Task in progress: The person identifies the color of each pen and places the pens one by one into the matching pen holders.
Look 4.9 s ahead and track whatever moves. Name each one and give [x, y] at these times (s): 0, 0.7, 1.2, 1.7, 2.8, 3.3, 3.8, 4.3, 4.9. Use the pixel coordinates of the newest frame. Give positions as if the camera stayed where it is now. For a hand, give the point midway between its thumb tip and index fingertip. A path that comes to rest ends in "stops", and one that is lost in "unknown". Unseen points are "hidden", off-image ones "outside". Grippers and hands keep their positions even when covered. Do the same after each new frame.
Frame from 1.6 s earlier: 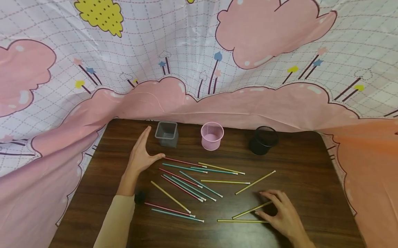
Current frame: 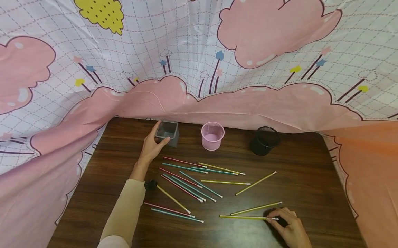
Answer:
yellow pencil: [248, 217] [242, 190] [240, 178] [222, 151] [196, 122] [186, 122] [182, 126] [175, 125] [175, 125]
right hand: [269, 217] [264, 193] [264, 178] [245, 153] [216, 120] [202, 117] [194, 119] [197, 118] [208, 131]

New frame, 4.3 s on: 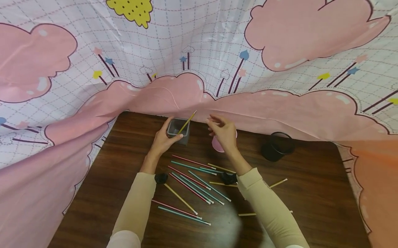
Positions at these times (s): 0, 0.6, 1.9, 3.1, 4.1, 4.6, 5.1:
yellow pencil: [252, 214] [252, 214] [252, 214] [252, 214] [269, 209] [269, 202] [276, 196]
right hand: [211, 118] [224, 132] [254, 166] [281, 201] [284, 212] [281, 208] [283, 201]

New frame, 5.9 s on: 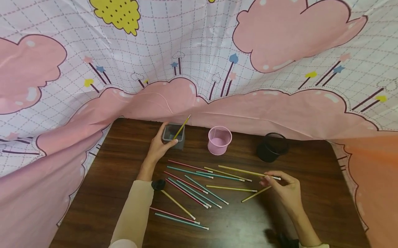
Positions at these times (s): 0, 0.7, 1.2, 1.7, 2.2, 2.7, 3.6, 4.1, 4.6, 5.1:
yellow pencil: [249, 172] [232, 148] [225, 140] [214, 132] [203, 127] [198, 127] [182, 126] stops
right hand: [268, 176] [252, 149] [243, 140] [232, 131] [220, 124] [213, 123] [198, 115] [204, 124] [211, 131] [219, 137]

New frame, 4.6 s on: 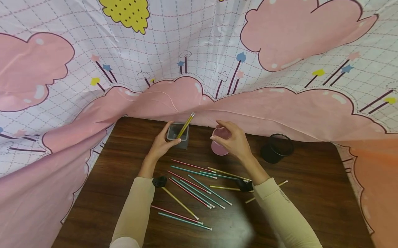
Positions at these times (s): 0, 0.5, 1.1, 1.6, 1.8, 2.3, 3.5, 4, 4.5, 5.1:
yellow pencil: [282, 184] [282, 184] [282, 184] [282, 184] [282, 184] [282, 184] [267, 191] [264, 183] [266, 181] [270, 173]
right hand: [216, 130] [224, 136] [241, 148] [252, 160] [255, 168] [266, 175] [283, 184] [285, 184] [288, 180] [293, 173]

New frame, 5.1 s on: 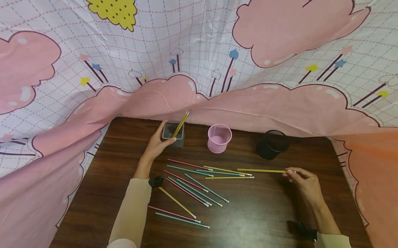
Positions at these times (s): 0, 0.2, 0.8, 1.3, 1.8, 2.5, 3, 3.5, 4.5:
yellow pencil: [266, 171] [264, 167] [262, 160] [257, 152] [250, 138] [230, 128] [219, 122] [202, 121] [191, 125]
right hand: [289, 170] [287, 167] [284, 161] [279, 155] [273, 140] [254, 126] [242, 118] [224, 116] [209, 116]

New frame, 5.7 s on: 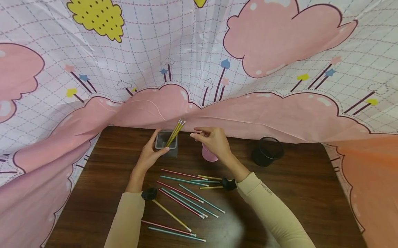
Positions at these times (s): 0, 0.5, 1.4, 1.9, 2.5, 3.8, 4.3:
right hand: [195, 132] [196, 138] [204, 158] [206, 165] [216, 170] [228, 176] [232, 175]

